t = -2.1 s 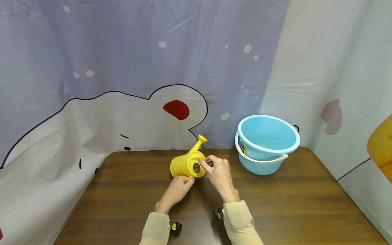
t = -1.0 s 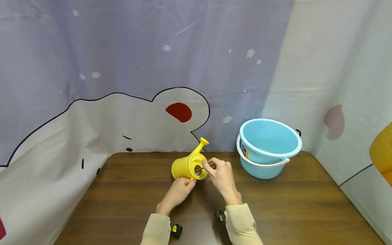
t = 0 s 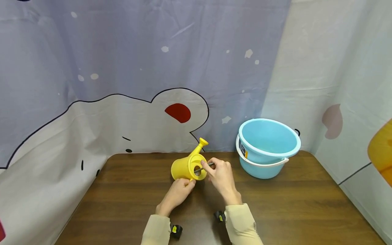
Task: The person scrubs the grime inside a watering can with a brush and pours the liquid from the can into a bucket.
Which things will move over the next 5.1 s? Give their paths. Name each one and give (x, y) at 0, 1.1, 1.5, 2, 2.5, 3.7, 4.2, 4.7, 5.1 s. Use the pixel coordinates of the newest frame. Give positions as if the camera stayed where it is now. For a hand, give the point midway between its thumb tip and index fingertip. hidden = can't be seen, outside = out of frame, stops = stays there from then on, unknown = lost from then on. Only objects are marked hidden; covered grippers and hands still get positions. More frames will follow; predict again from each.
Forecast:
right hand: (202, 164) (201, 165) (198, 167) (198, 171) (204, 167) (206, 168) (199, 171) (205, 169) (203, 170)

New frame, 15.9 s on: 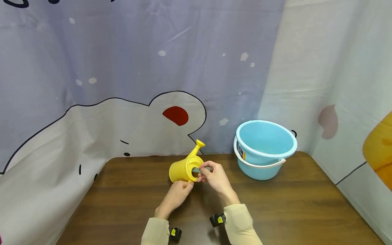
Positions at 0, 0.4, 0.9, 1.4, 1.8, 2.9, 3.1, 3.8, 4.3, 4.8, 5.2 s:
right hand: (200, 168) (200, 168) (204, 169) (199, 169) (205, 169) (201, 168) (204, 168) (199, 168) (205, 168) stops

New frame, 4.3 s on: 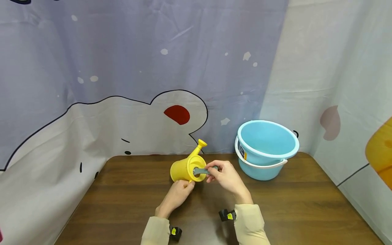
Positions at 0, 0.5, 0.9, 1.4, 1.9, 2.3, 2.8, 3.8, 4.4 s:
right hand: (206, 168) (208, 169) (209, 168) (212, 165) (213, 165) (213, 165) (214, 166) (216, 167) (217, 168)

